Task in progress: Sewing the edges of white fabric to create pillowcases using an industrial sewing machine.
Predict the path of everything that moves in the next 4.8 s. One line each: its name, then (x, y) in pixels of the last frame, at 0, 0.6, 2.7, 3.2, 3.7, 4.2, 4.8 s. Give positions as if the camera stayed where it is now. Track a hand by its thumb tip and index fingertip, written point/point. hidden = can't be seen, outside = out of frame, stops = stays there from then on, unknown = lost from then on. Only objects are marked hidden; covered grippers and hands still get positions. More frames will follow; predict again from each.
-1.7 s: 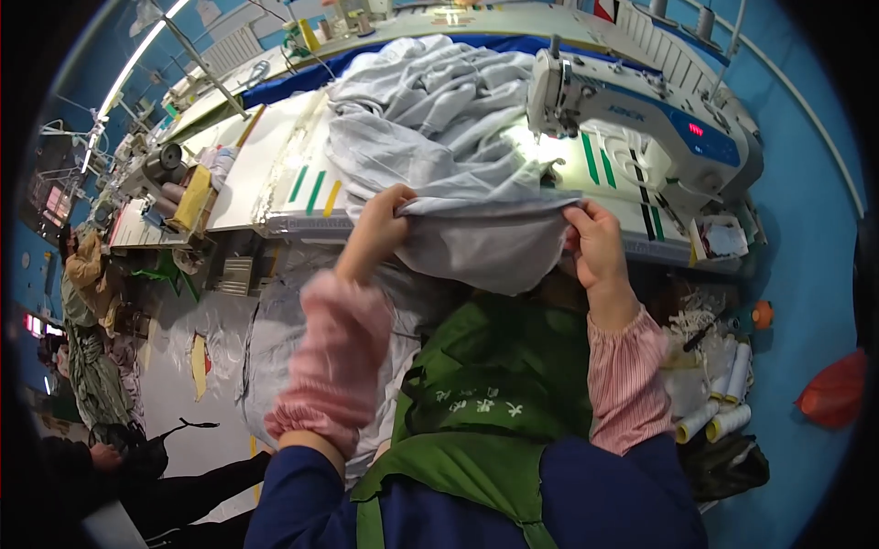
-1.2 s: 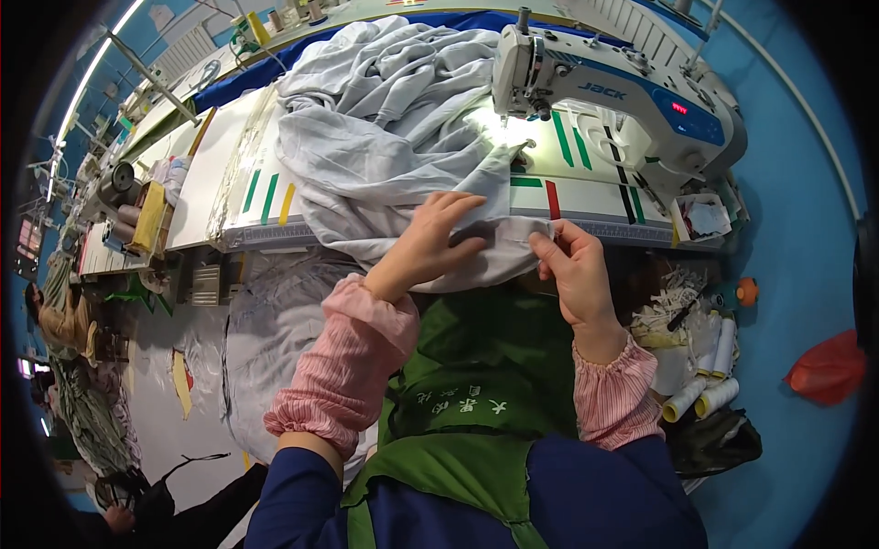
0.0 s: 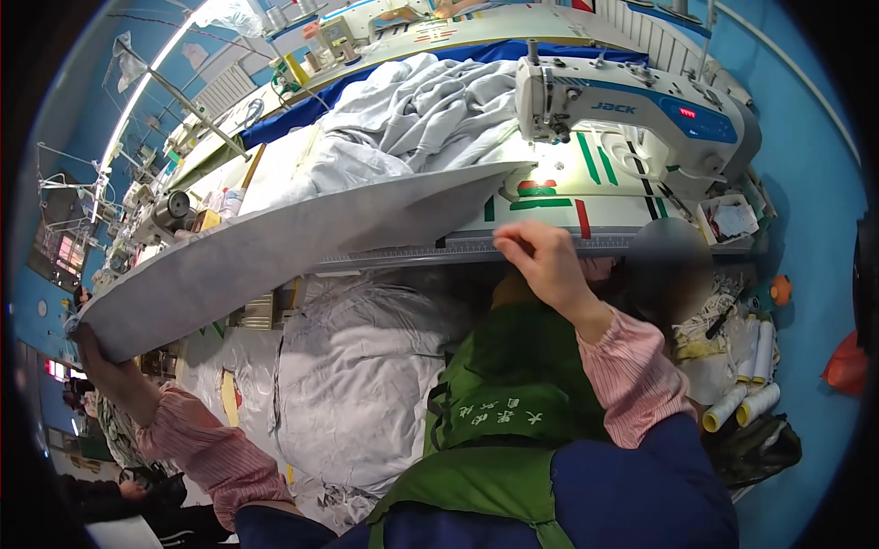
pale grey-white pillowcase fabric: (364, 206) (345, 208) (473, 175) (457, 151) (462, 222) (451, 202) (434, 197)
left hand: (100, 328)/(82, 317) (110, 338)/(91, 331) (470, 144)/(474, 138) (439, 107)/(439, 100) (490, 392)/(516, 376) (412, 298)/(411, 298) (419, 300)/(417, 295)
right hand: (501, 241)/(501, 232) (394, 208)/(386, 200) (547, 202)/(544, 196) (536, 178)/(535, 174) (572, 253)/(572, 235) (530, 261)/(537, 233) (498, 241)/(487, 226)

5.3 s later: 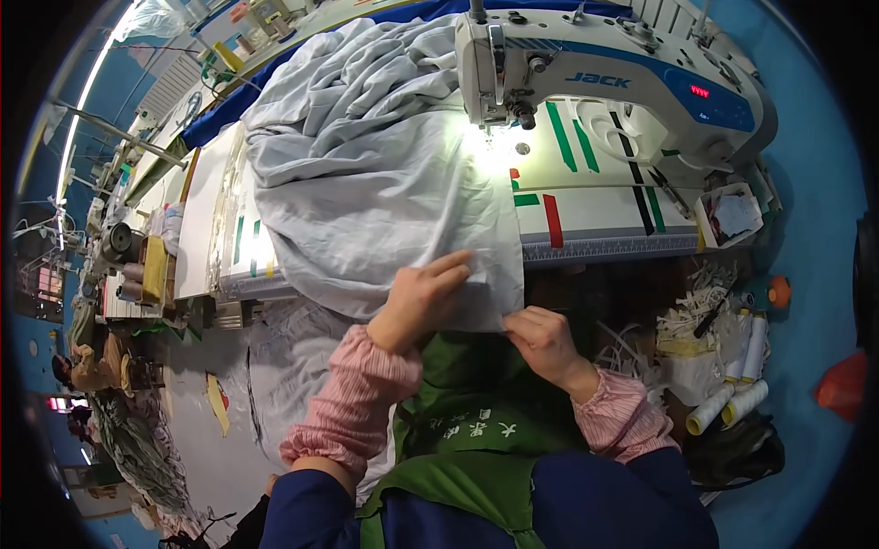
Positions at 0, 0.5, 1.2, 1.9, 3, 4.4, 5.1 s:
pale grey-white pillowcase fabric: (391, 206) (395, 179) (375, 148) (404, 198) (400, 174) (384, 183) (384, 183)
small white label: hidden hidden hidden hidden hidden (711, 202) (507, 287)
left hand: (453, 286)/(464, 273) (449, 220)/(458, 209) (441, 133)/(447, 124) (499, 285)/(504, 272) (326, 200)/(306, 184) (419, 229)/(407, 189) (501, 268)/(509, 273)
right hand: (511, 332)/(508, 327) (508, 281)/(511, 271) (495, 194)/(498, 189) (522, 199)/(502, 190) (498, 259)/(494, 242) (701, 217)/(706, 207) (525, 330)/(529, 314)

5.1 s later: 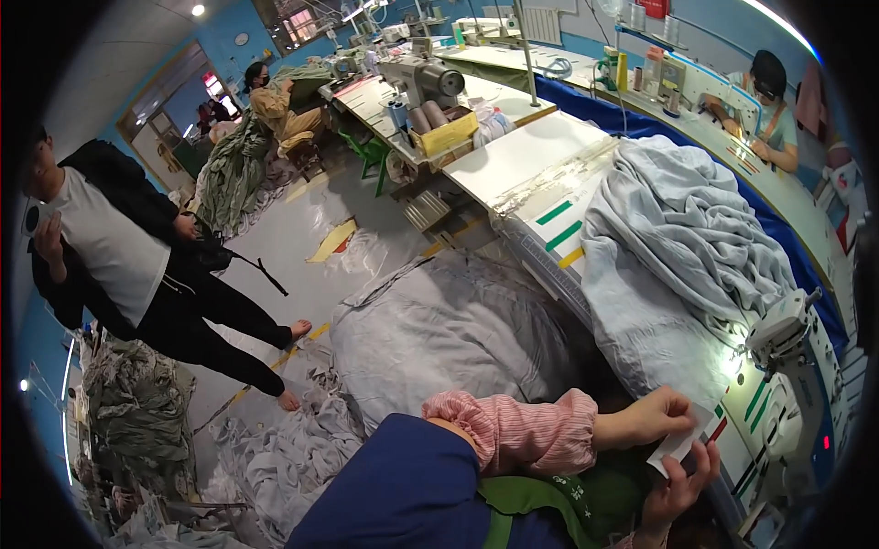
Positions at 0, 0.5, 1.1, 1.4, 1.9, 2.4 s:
small white label: (680, 439) (673, 437) (668, 439) (662, 443) (678, 430) (731, 367)
left hand: (691, 427)/(688, 433) (671, 433)/(683, 429) (671, 426)/(676, 435) (669, 427)/(666, 432) (673, 423)/(668, 423) (723, 364)/(727, 362)
right hand: (659, 470)/(670, 463) (677, 443)/(681, 441) (677, 438)/(680, 439) (683, 435)/(693, 432) (693, 429)/(690, 431) (668, 440)/(671, 426)

